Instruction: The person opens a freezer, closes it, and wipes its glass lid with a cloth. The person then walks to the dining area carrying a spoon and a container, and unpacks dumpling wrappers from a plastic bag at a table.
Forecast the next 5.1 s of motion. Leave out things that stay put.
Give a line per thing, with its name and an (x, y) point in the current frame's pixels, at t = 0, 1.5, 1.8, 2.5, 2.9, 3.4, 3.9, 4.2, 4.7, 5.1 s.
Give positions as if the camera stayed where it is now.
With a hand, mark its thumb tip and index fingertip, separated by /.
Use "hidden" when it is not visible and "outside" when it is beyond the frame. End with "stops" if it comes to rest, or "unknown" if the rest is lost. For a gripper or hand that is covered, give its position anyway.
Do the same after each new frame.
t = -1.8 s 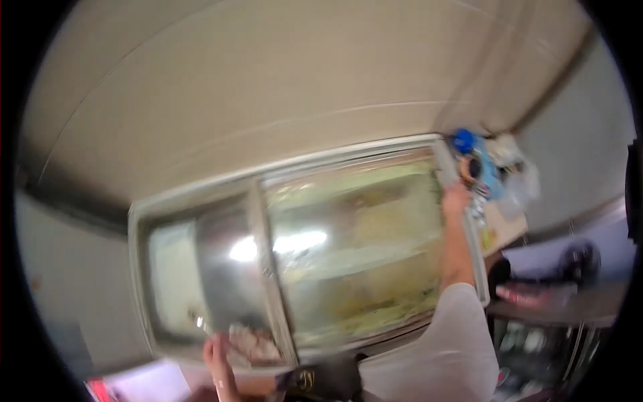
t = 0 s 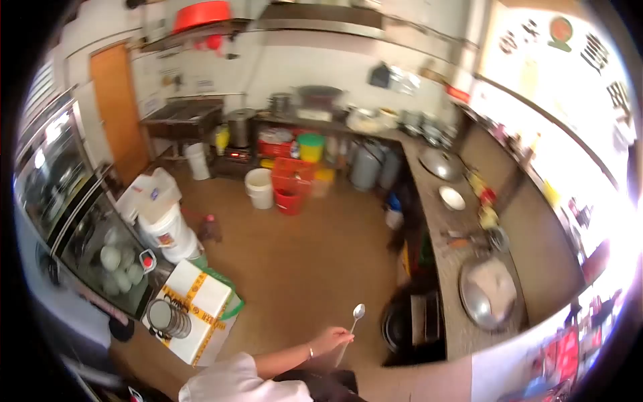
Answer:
long metal spoon: (352, 330) hidden hidden (355, 373) (455, 383) (509, 358) (545, 351) (562, 334) (576, 306) (576, 298)

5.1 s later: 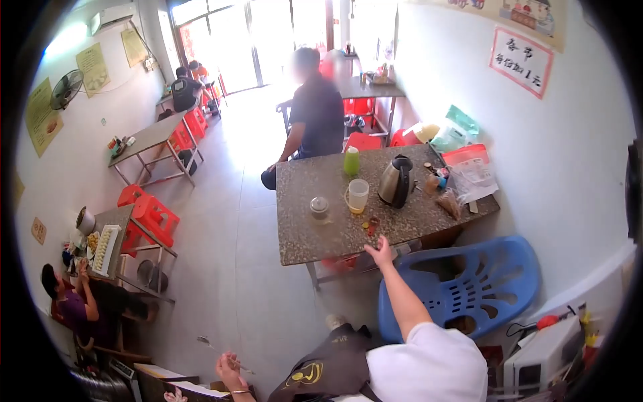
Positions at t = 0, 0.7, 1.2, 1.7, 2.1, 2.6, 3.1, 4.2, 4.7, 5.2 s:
long metal spoon: (223, 355) (208, 278) (194, 240) (170, 253) (165, 246) (168, 240) (175, 231) (182, 238) (176, 237) (171, 239)
translucent plastic cup: (357, 196) (354, 185) (254, 122) (154, 101) (151, 90) (161, 71) (182, 58) (197, 62) (173, 60) (159, 64)
left hand: (222, 355)/(226, 354) (212, 282)/(213, 280) (192, 240)/(196, 241) (169, 253)/(172, 253) (165, 248)/(169, 249) (169, 238)/(174, 241) (178, 236)/(180, 235) (179, 239)/(182, 240) (174, 235)/(180, 237) (170, 238)/(175, 240)
right hand: (364, 248)/(380, 236) (349, 193)/(364, 179) (263, 139)/(264, 99) (161, 109)/(161, 90) (154, 105)/(149, 84) (161, 87)/(155, 68) (184, 74)/(178, 55) (205, 67)/(210, 53) (178, 70)/(178, 53) (163, 80)/(155, 60)

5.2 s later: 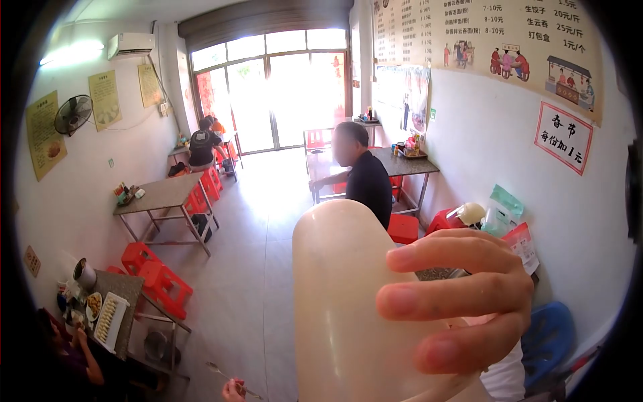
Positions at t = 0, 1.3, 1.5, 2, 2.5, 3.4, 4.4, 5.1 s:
long metal spoon: (232, 381) (225, 378) (225, 376) (226, 369) (227, 377) (236, 368) (171, 296) (140, 267)
translucent plastic cup: (360, 307) (330, 269) (347, 248) (401, 202) (400, 235) (397, 285) stops
left hand: (231, 381)/(237, 381) (230, 378)/(235, 379) (231, 376)/(236, 376) (240, 364)/(244, 366) (248, 355)/(252, 357) (216, 339)/(220, 341) (142, 272)/(146, 273) (114, 245)/(117, 245)
right hand: (403, 365)/(419, 351) (398, 372)/(386, 341) (418, 348)/(412, 301) (454, 246)/(451, 205) (404, 250)/(405, 221) (410, 286)/(426, 282) (154, 273)/(157, 282) (123, 243)/(123, 250)

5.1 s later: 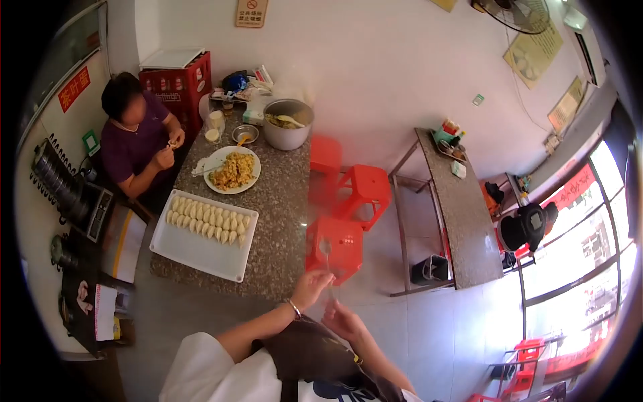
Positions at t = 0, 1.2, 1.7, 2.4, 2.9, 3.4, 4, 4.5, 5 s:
long metal spoon: (329, 273) hidden hidden hidden (264, 172) stops

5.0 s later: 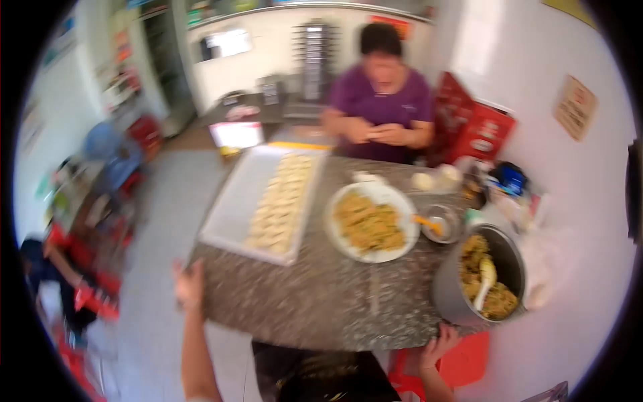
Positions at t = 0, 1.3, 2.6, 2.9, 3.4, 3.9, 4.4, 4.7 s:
small clear bag of dumpling wrappers: hidden hidden hidden hidden hidden hidden (581, 240) (577, 260)
left hand: (201, 264)/(179, 261) (253, 296)/(230, 281) (268, 294)/(242, 281) (264, 295)/(239, 282) (263, 299)/(237, 285) (248, 299)/(229, 283) stops
right hand: (432, 339)/(443, 327) (454, 346)/(472, 336) (544, 288)/(551, 278) (531, 255)/(529, 249) (527, 257)/(523, 250) (523, 262)/(524, 262) (602, 221)/(601, 221) (612, 232)/(610, 223)

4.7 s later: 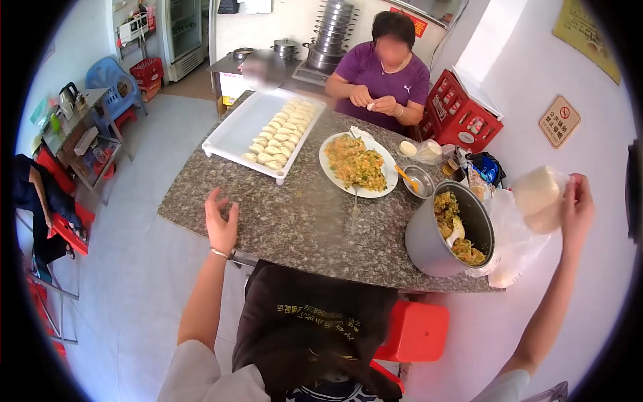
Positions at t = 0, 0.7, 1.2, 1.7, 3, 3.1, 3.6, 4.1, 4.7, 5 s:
small clear bag of dumpling wrappers: (541, 200) (308, 243) stops
white paper tissue: hidden hidden hidden hidden hidden hidden (467, 122) (271, 230) (267, 278) (280, 266)
left hand: (236, 207)/(219, 190) (232, 207)/(218, 190) (232, 206)/(220, 189) (246, 204)/(231, 187) (239, 209)/(219, 192) (238, 207)/(219, 192) (200, 196)/(221, 182) (261, 248)/(279, 237) (250, 277)/(256, 269) (280, 274)/(286, 265)
right hand: (573, 182)/(571, 178) (336, 236)/(340, 234) (384, 266)/(393, 250) (400, 251)/(411, 235) (477, 176)/(480, 170) (486, 165)/(487, 169) (485, 128)/(476, 115) (277, 256)/(263, 237) (272, 276)/(269, 271) (295, 273)/(286, 268)

